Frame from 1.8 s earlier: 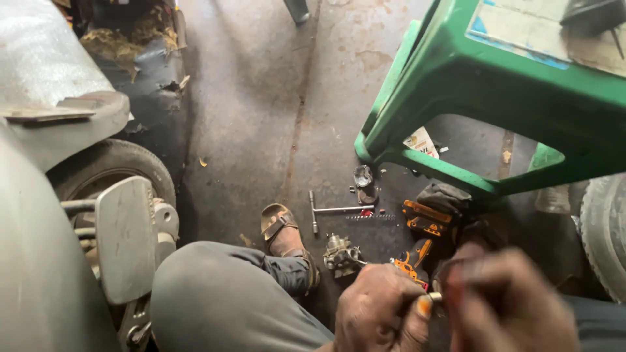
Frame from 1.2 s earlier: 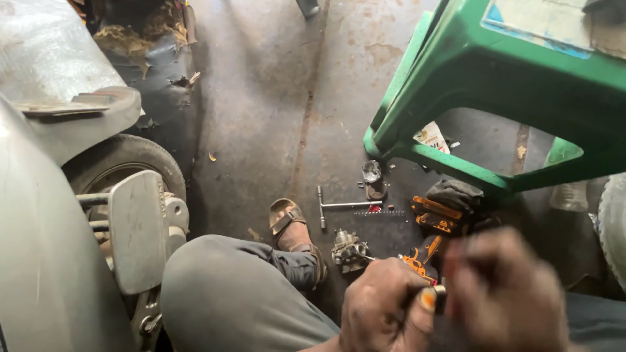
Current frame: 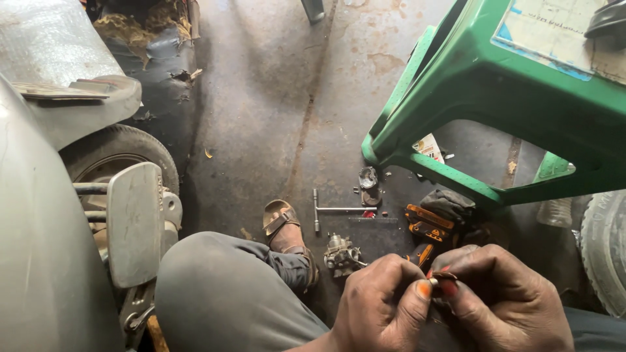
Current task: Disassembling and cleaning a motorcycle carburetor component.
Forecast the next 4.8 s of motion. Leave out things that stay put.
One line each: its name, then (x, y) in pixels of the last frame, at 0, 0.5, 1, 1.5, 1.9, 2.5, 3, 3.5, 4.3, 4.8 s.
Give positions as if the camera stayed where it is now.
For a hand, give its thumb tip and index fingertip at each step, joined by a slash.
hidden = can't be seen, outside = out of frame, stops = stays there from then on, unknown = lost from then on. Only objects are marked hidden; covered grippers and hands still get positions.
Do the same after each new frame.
small brass carburetor jet: (432, 283) (425, 275) (446, 296) (448, 295) (450, 294) (439, 280) (431, 270) (434, 271) (437, 274) (413, 257)
folded red sandpaper piece: (445, 278) (453, 274) (454, 281) (447, 281) (475, 284) (466, 296) (488, 274) (447, 261) (455, 296) (479, 263)
left hand: (426, 285)/(419, 285) (418, 276)/(412, 287) (442, 301)/(429, 302) (442, 305)/(431, 303) (442, 296)/(434, 300) (434, 289)/(432, 294) (415, 266)/(424, 288) (420, 260)/(424, 276) (425, 273)/(424, 285) (402, 252)/(405, 275)
right hand: (451, 289)/(450, 276) (462, 291)/(465, 280) (462, 270)/(472, 270) (455, 264)/(466, 268) (467, 246)/(478, 245) (464, 255)/(483, 263) (493, 252)/(495, 244) (456, 275)/(456, 262) (455, 276)/(465, 272) (483, 237)/(469, 234)

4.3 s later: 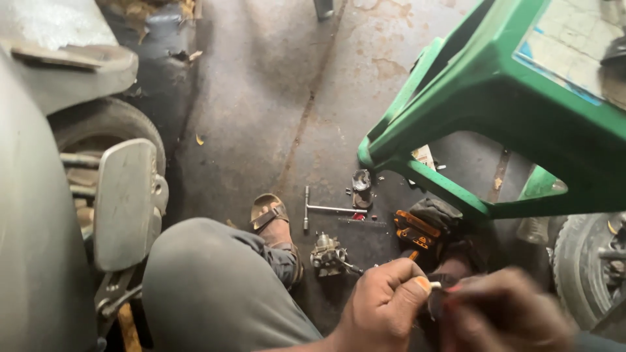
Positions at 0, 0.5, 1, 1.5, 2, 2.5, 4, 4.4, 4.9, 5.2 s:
small brass carburetor jet: (434, 286) (413, 267) (418, 270) (430, 276) (436, 281) hidden hidden (446, 319) (444, 304) (440, 299)
folded red sandpaper piece: (450, 308) (475, 278) (451, 262) (445, 275) (463, 289) (449, 273) (453, 302) (477, 301) (471, 296) (438, 300)
left hand: (423, 284)/(421, 296) (403, 262)/(404, 285) (409, 265)/(402, 282) (425, 293)/(417, 268) (426, 295)/(417, 284) (431, 318)/(439, 304) (428, 304)/(436, 309) (442, 314)/(430, 311) (436, 310)/(427, 307) (432, 303)/(421, 305)
right hand: (451, 289)/(461, 286) (481, 253)/(467, 249) (466, 271)/(454, 237) (449, 284)/(441, 269) (479, 292)/(473, 280) (457, 274)/(460, 274) (460, 296)/(475, 288) (462, 266)/(472, 265) (461, 287)/(476, 287) (445, 279)/(463, 284)

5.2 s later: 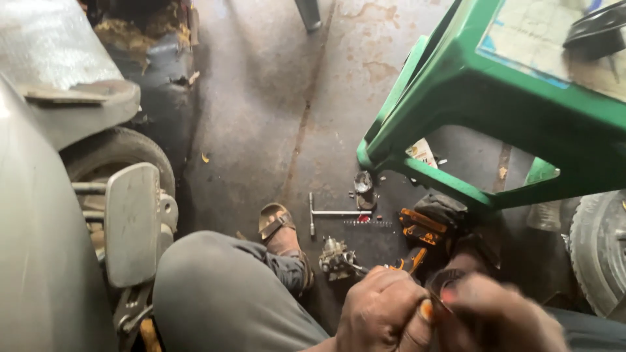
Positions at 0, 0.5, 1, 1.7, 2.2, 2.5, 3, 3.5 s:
small brass carburetor jet: (442, 295) (437, 287) (431, 280) (427, 291) (424, 299) (432, 307) (441, 312) (465, 324)
folded red sandpaper piece: (442, 296) (447, 291) (482, 277) (427, 284) (454, 305) (451, 302) (460, 291) (457, 276)
left hand: (434, 301)/(424, 303) (429, 289)/(425, 298) (416, 280)/(430, 294) (404, 283)/(417, 301) (421, 308)/(424, 312) (428, 314)/(432, 313) (436, 317)/(436, 304) (458, 324)/(462, 311)
right hand: (448, 274)/(466, 278) (473, 298)/(474, 291) (493, 264)/(500, 258) (433, 293)/(428, 291) (449, 286)/(456, 283) (446, 283)/(452, 282) (454, 265)/(461, 266) (458, 256)/(464, 258)

